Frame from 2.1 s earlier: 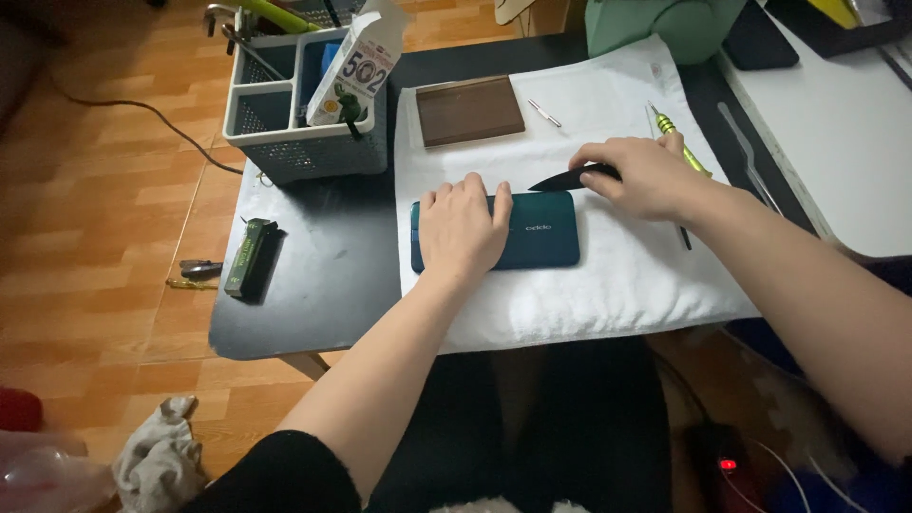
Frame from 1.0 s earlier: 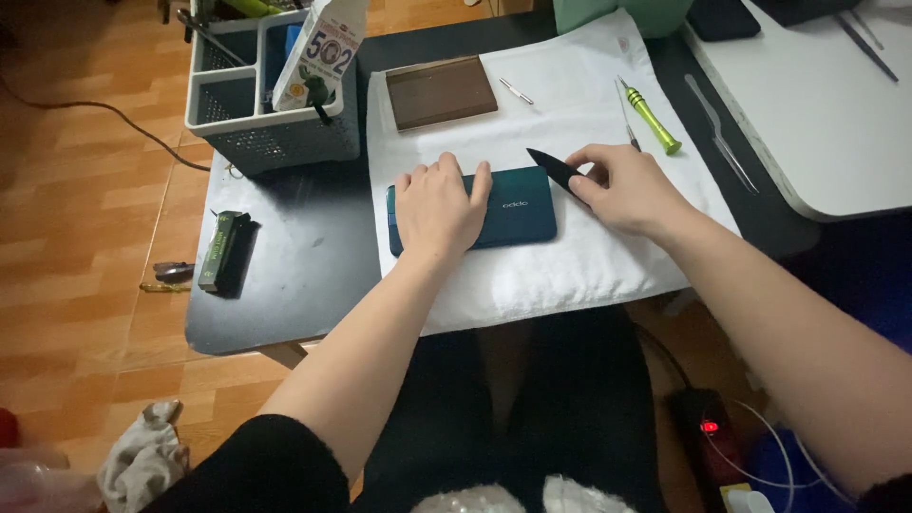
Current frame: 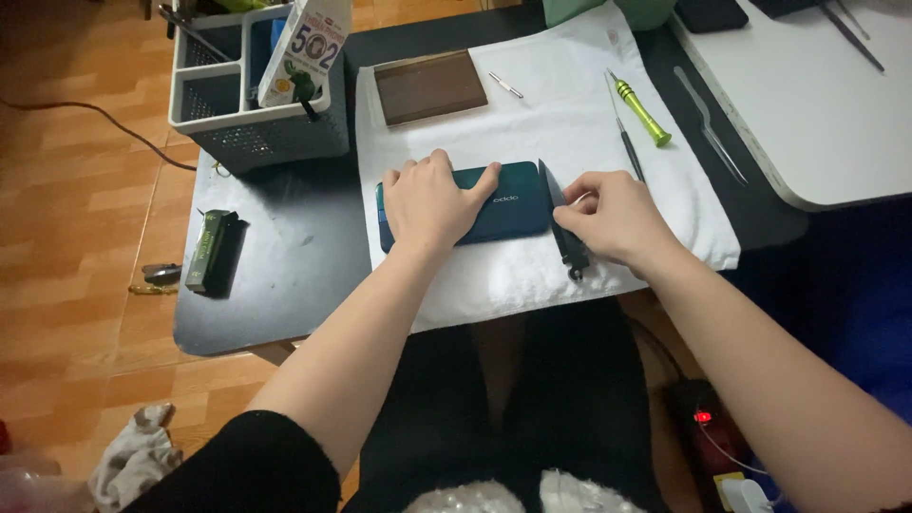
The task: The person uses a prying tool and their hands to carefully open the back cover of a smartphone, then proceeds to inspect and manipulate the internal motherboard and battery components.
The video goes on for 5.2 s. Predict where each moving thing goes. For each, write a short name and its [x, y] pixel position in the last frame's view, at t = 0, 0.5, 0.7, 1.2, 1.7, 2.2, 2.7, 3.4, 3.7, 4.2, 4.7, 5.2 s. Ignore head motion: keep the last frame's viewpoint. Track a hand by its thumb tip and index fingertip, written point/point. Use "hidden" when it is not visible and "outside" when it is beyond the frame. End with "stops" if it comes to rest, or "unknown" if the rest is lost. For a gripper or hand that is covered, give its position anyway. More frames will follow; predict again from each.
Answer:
black prying knife: [561, 221] [572, 261] [590, 239] [557, 163] [554, 141] [564, 133] [526, 117] [512, 123] [506, 123] [528, 117] [499, 130] [498, 132]
smartphone body: [463, 205] [461, 204] [465, 193] [469, 174] [466, 204] [452, 213] [445, 232] [442, 235] [442, 238] stops
teal phone back cover: [463, 205] [461, 204] [465, 193] [469, 174] [466, 204] [452, 213] [445, 232] [442, 235] [442, 238] stops
left hand: [501, 160]/[453, 189] [497, 159]/[450, 183] [491, 136]/[446, 180] [463, 113]/[419, 156] [504, 100]/[482, 133] [483, 119]/[466, 145] [466, 133]/[449, 156] [465, 141]/[462, 162] [468, 140]/[458, 164] [459, 141]/[447, 169] [466, 146]/[450, 169] [472, 150]/[455, 175]
right hand: [561, 216]/[564, 206] [568, 262]/[576, 249] [580, 223]/[582, 225] [523, 131]/[535, 151] [505, 125]/[522, 133] [538, 122]/[551, 106] [509, 130]/[505, 117] [479, 150]/[495, 126] [486, 148]/[485, 125] [491, 143]/[507, 112] [483, 159]/[500, 161] [488, 163]/[503, 166]

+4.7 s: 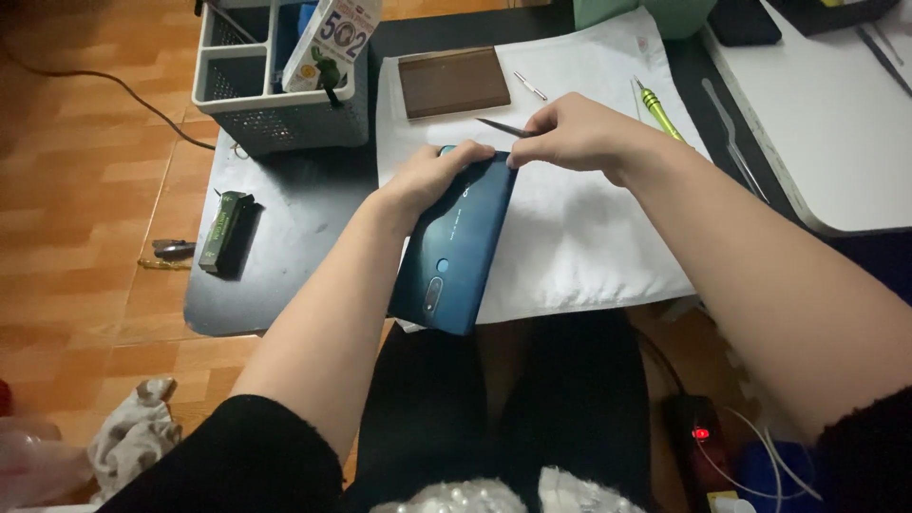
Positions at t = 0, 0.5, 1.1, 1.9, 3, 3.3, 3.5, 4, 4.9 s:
black prying knife: [524, 133] [523, 134] [520, 135] [538, 135] [535, 147] [546, 145] [553, 149] [554, 145] [535, 185]
smartphone body: [455, 239] [453, 241] [457, 243] [458, 241] [462, 243] [462, 240] [463, 237] [464, 232] [470, 222]
teal phone back cover: [455, 239] [453, 241] [457, 243] [458, 241] [462, 243] [462, 240] [463, 237] [464, 232] [470, 222]
left hand: [492, 147]/[471, 168] [497, 151]/[476, 175] [503, 160]/[479, 187] [498, 158]/[485, 169] [507, 164]/[488, 177] [507, 159]/[485, 174] [501, 159]/[479, 175] [500, 151]/[474, 169] [491, 141]/[463, 162]
right hand: [506, 161]/[522, 164] [511, 166]/[525, 170] [503, 165]/[521, 169] [537, 133]/[524, 137] [536, 150]/[523, 136] [545, 155]/[535, 141] [550, 154]/[542, 140] [553, 158]/[544, 138] [529, 173]/[537, 157]

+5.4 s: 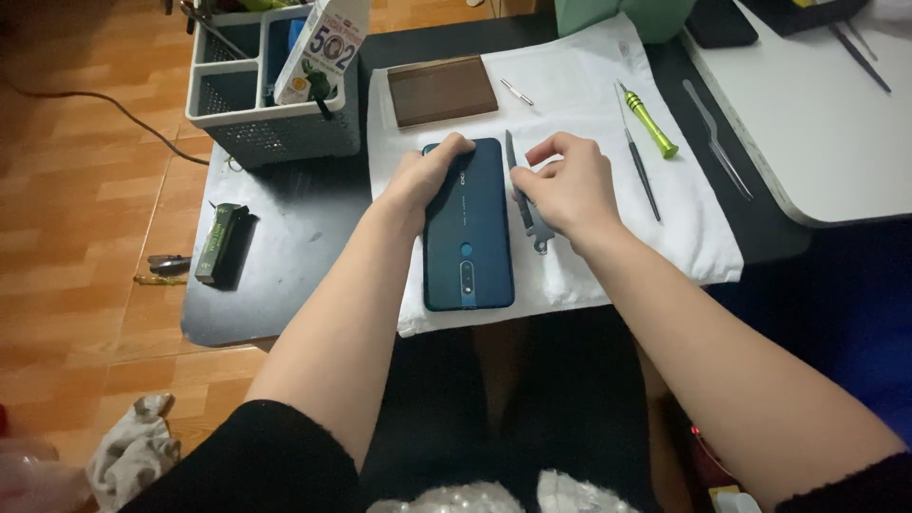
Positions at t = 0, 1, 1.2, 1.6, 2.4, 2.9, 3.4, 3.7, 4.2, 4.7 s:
black prying knife: [523, 192] [518, 200] [518, 200] [526, 215] [552, 198] [520, 200] [535, 210] [552, 227] [650, 250] [582, 184]
smartphone body: [467, 224] [470, 223] [470, 223] [469, 220] [474, 208] [467, 204] [469, 204] [470, 201] [472, 189] [490, 197]
teal phone back cover: [467, 224] [470, 223] [470, 223] [469, 220] [474, 208] [467, 204] [469, 204] [470, 201] [472, 189] [490, 197]
left hand: [480, 146]/[457, 170] [481, 142]/[456, 166] [478, 141]/[453, 165] [475, 144]/[449, 165] [460, 131]/[434, 158] [444, 126]/[417, 159] [446, 127]/[433, 155] [437, 129]/[435, 153] [429, 124]/[402, 156] [409, 189]/[402, 179]
right hand: [522, 175]/[532, 164] [518, 183]/[522, 173] [518, 183]/[523, 172] [518, 199]/[524, 187] [536, 190]/[549, 180] [514, 179]/[518, 174] [521, 195]/[523, 187] [540, 214]/[542, 206] [623, 245]/[632, 238] [554, 183]/[573, 164]

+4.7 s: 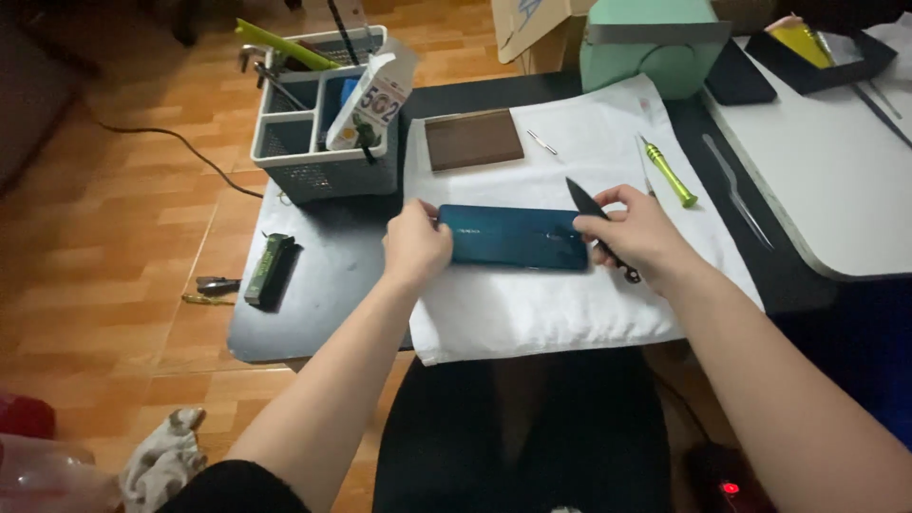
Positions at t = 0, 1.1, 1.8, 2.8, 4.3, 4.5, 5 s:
black prying knife: [600, 229] [566, 208] [394, 173] [234, 84] [264, 109] stops
left hand: [438, 227]/[432, 218] [531, 244]/[504, 198] [392, 184]/[387, 169] [218, 76]/[184, 38] [471, 225]/[446, 172] [460, 219]/[442, 185] [459, 226]/[452, 201]
right hand: [573, 228]/[592, 210] [558, 193]/[559, 186] [504, 200]/[515, 188] [538, 246]/[550, 214] [539, 277]/[562, 208] stops

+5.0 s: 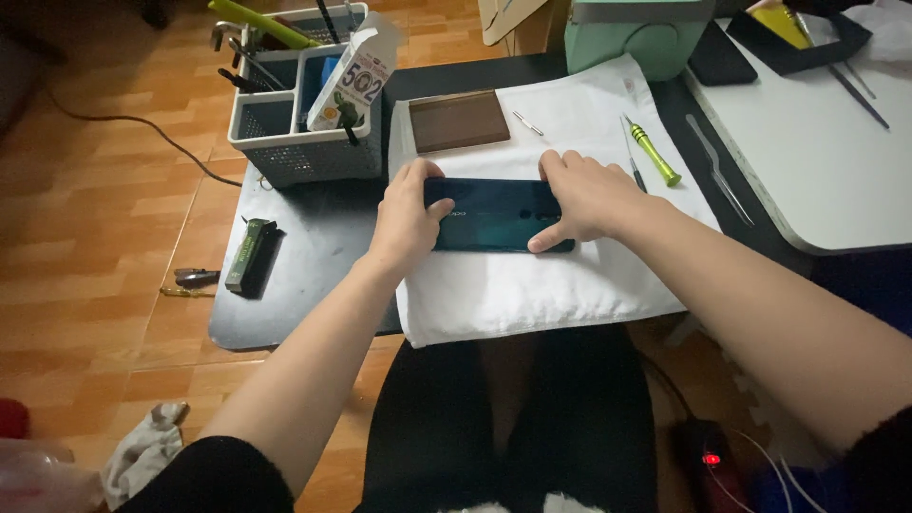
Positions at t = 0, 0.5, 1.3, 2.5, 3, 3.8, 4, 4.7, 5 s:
teal phone back cover: [499, 215] [497, 216] [435, 169] [353, 245] [361, 230] [363, 225] [362, 228] [367, 215] [367, 215]
left hand: [448, 203]/[441, 178] [444, 201]/[440, 181] [398, 173]/[389, 144] [380, 261]/[370, 234] [385, 249]/[378, 220] [387, 248]/[378, 219] [387, 248]/[377, 219] [373, 238]/[361, 205] [404, 222]/[401, 178]
right hand: [536, 251]/[550, 183] [445, 244]/[449, 189] [558, 176]/[571, 148] [518, 213]/[521, 189] [517, 214]/[520, 189] [517, 213]/[519, 191] [518, 212]/[520, 190] [518, 196]/[532, 164] [462, 267]/[449, 229]

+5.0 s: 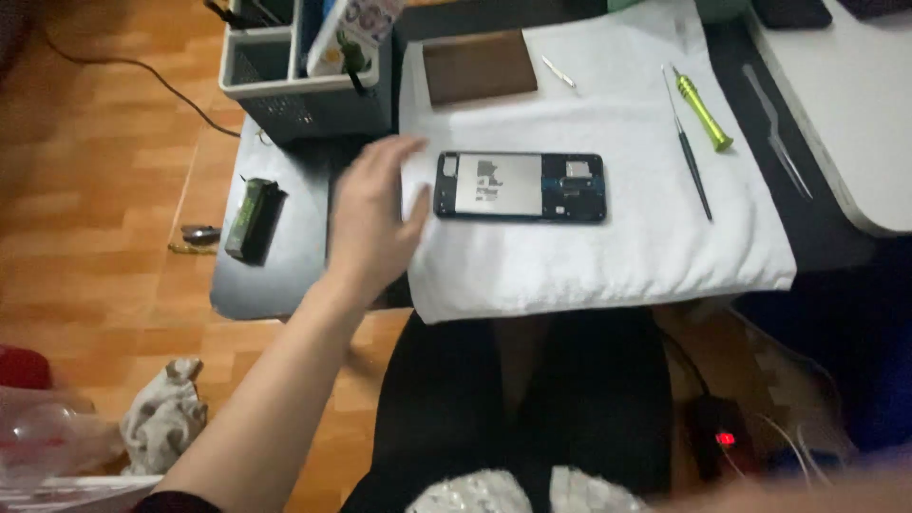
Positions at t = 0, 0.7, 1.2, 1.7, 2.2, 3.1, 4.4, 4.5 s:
smartphone body: [520, 187] [531, 185] [535, 185] [538, 198] [569, 171] [559, 173] stops
left hand: [427, 194]/[425, 145] [547, 228]/[545, 137] [555, 228]/[549, 146] [564, 235]/[553, 160] [588, 220]/[570, 135] [525, 146]/[539, 141] [548, 164]/[521, 134] [548, 163]/[519, 134]
right hand: [497, 260]/[481, 211] [559, 349]/[560, 318] outside [589, 183]/[626, 168] [629, 131]/[626, 147] [664, 120]/[645, 137] [634, 115]/[654, 164] [677, 89]/[686, 117]

